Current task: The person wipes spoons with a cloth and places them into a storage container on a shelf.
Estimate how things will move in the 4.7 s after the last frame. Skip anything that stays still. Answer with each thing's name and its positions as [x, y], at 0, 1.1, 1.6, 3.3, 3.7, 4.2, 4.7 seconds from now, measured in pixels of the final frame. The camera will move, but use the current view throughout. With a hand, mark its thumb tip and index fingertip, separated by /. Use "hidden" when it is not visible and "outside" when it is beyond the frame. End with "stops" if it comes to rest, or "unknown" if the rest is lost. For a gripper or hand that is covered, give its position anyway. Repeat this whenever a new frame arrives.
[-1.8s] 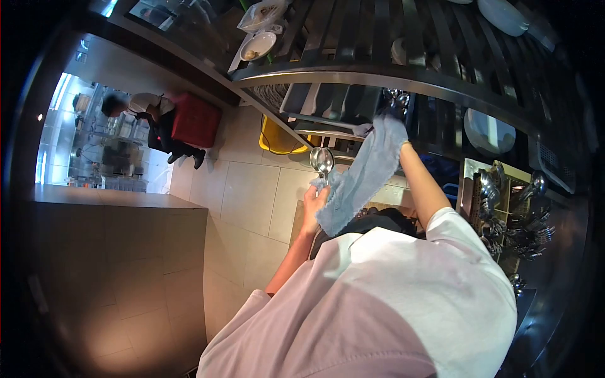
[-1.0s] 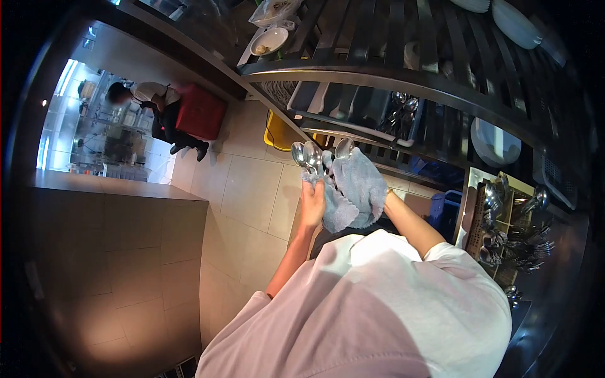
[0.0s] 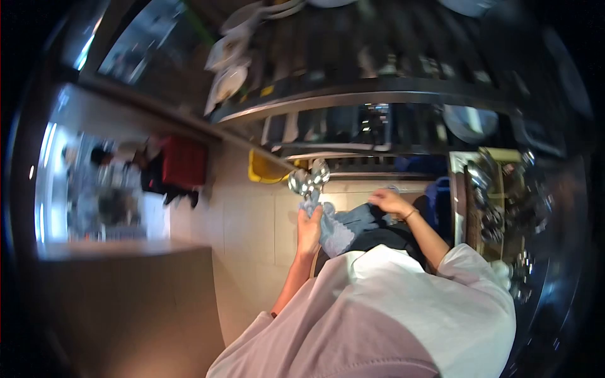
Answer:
blue-grey cloth: [344, 225] [375, 264] hidden outside outside [188, 351] [161, 312]
small bunch of steel spoons: [308, 180] [399, 234] hidden [256, 370] outside [144, 351] [87, 298]
left hand: [320, 205]/[320, 202] [389, 250]/[390, 248] [368, 268]/[367, 261] [260, 375]/[261, 373] outside [156, 358]/[157, 353] [102, 301]/[99, 288]
right hand: [371, 198]/[372, 197] [355, 336]/[350, 335] [281, 323]/[281, 320] outside [256, 374]/[253, 368] [233, 346]/[227, 336] [220, 316]/[224, 306]

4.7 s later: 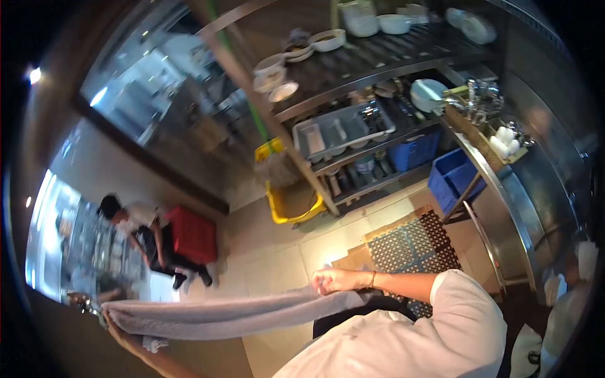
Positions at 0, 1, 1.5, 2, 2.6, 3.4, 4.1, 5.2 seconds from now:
blue-grey cloth: [222, 317] [414, 147] [455, 149] [450, 143] [390, 147] [398, 135] [396, 157] [374, 139]
small bunch of steel spoons: [83, 303] [380, 97] [442, 122] [432, 126] [369, 129] [361, 133] [356, 161] [359, 143]
left hand: [108, 313]/[107, 299] [373, 117]/[374, 110] [445, 146]/[443, 140] [439, 148]/[434, 137] [376, 143]/[372, 139] [369, 132]/[365, 134] [368, 165]/[367, 167] [373, 147]/[363, 147]
right hand: [320, 291]/[318, 284] [417, 140]/[422, 139] [449, 135]/[450, 129] [444, 125]/[445, 122] [397, 130]/[398, 132] [403, 121]/[404, 119] [382, 135]/[383, 138] [368, 133]/[368, 131]

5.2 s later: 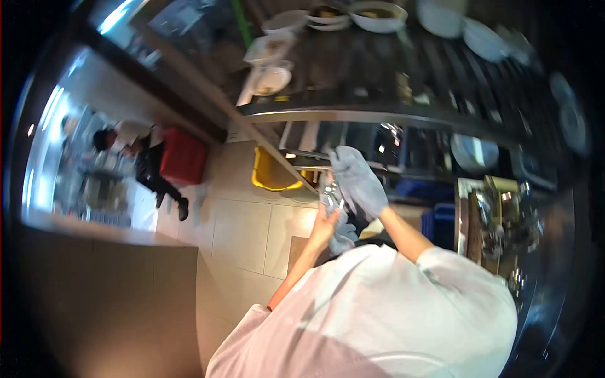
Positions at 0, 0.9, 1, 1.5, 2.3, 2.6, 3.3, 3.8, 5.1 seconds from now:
blue-grey cloth: [353, 194] [375, 201] [374, 199] [378, 198] [376, 200] [392, 189] [385, 194] [374, 187] [404, 196]
small bunch of steel spoons: [330, 191] [352, 185] [344, 187] [337, 175] [358, 172] [360, 180] [352, 174] hidden hidden
left hand: [341, 208]/[334, 195] [345, 203]/[346, 200] [344, 204]/[344, 202] [342, 190]/[340, 185] [366, 196]/[362, 183] [366, 201]/[363, 189] [351, 194]/[355, 190] [366, 195]/[368, 194] [392, 198]/[393, 184]
right hand: [349, 182]/[353, 177] [378, 159]/[380, 157] [381, 153]/[383, 152] [379, 168]/[382, 168] [375, 182]/[377, 181] [397, 167]/[395, 166] [391, 165]/[391, 160] [373, 169]/[374, 162] [404, 187]/[407, 182]

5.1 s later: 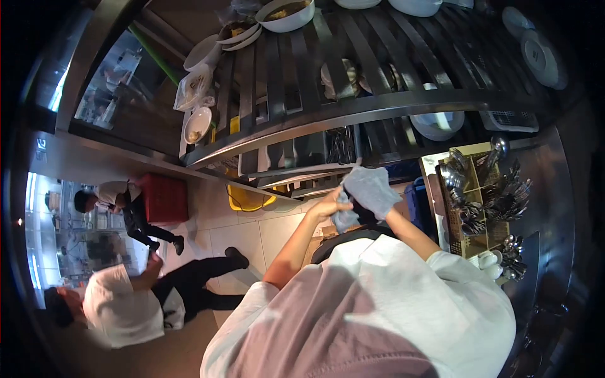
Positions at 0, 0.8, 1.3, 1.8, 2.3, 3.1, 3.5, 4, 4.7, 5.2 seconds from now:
blue-grey cloth: [363, 195] [315, 320] [314, 315] [301, 296] [313, 321] [310, 314] [312, 315] [305, 308] [307, 301] [275, 259]
left hand: [352, 200]/[351, 184] [317, 322]/[319, 325] [313, 319]/[316, 321] [300, 301]/[302, 302] [317, 320]/[318, 323] [312, 315]/[312, 317] [319, 314]/[318, 314] [310, 307]/[309, 309] [309, 301]/[309, 305] [271, 250]/[275, 245]
right hand: [358, 188]/[360, 182] [338, 122]/[343, 130] [346, 123]/[352, 125] [327, 140]/[337, 128] [330, 146]/[337, 132] [330, 144]/[338, 129] [330, 135]/[330, 122] [335, 142]/[338, 123] [344, 142]/[344, 128] [296, 225]/[285, 214]

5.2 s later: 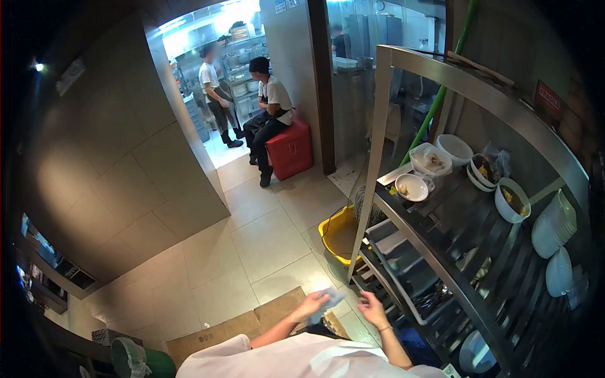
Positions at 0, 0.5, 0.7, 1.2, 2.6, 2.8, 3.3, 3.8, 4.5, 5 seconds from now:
blue-grey cloth: [327, 302] [354, 299] [340, 291] [317, 284] [373, 289] [371, 298] [437, 241] [444, 241] stops
left hand: [330, 293]/[332, 293] [353, 292]/[356, 283] [328, 276]/[329, 269] [290, 245]/[299, 247] [355, 298]/[395, 275] [387, 300]/[411, 282] [480, 284]/[501, 261] outside outside outside
right hand: [360, 304]/[363, 290] [345, 316]/[353, 312] [348, 312]/[356, 312] [338, 315]/[340, 285] [373, 307]/[381, 287] [389, 329]/[411, 318] [386, 365]/[392, 360] outside outside outside

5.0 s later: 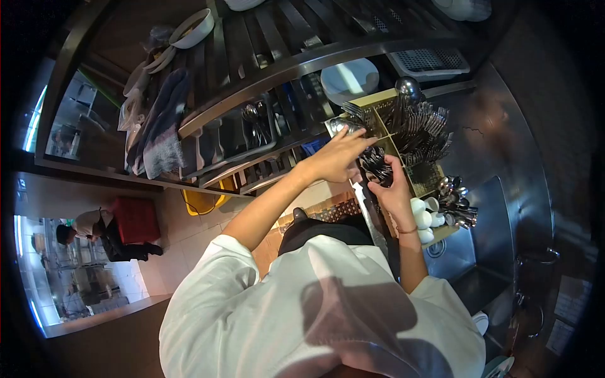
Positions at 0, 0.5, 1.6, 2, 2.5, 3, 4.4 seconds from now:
large bundle of steel cutlery: [376, 165] [376, 165] [375, 162] [376, 162] [376, 166] [378, 166] [373, 142]
left hand: [356, 162]/[375, 140] [357, 150]/[373, 137] [366, 143]/[362, 135] [381, 171]/[385, 142] [372, 183]/[392, 156] [369, 175]/[394, 155] [391, 143]/[382, 133]
right hand: [373, 181]/[384, 158] [370, 178]/[386, 158] [371, 174]/[384, 158] [390, 154]/[389, 147] [397, 150]/[390, 140] [402, 144]/[395, 136] [389, 159]/[400, 139]

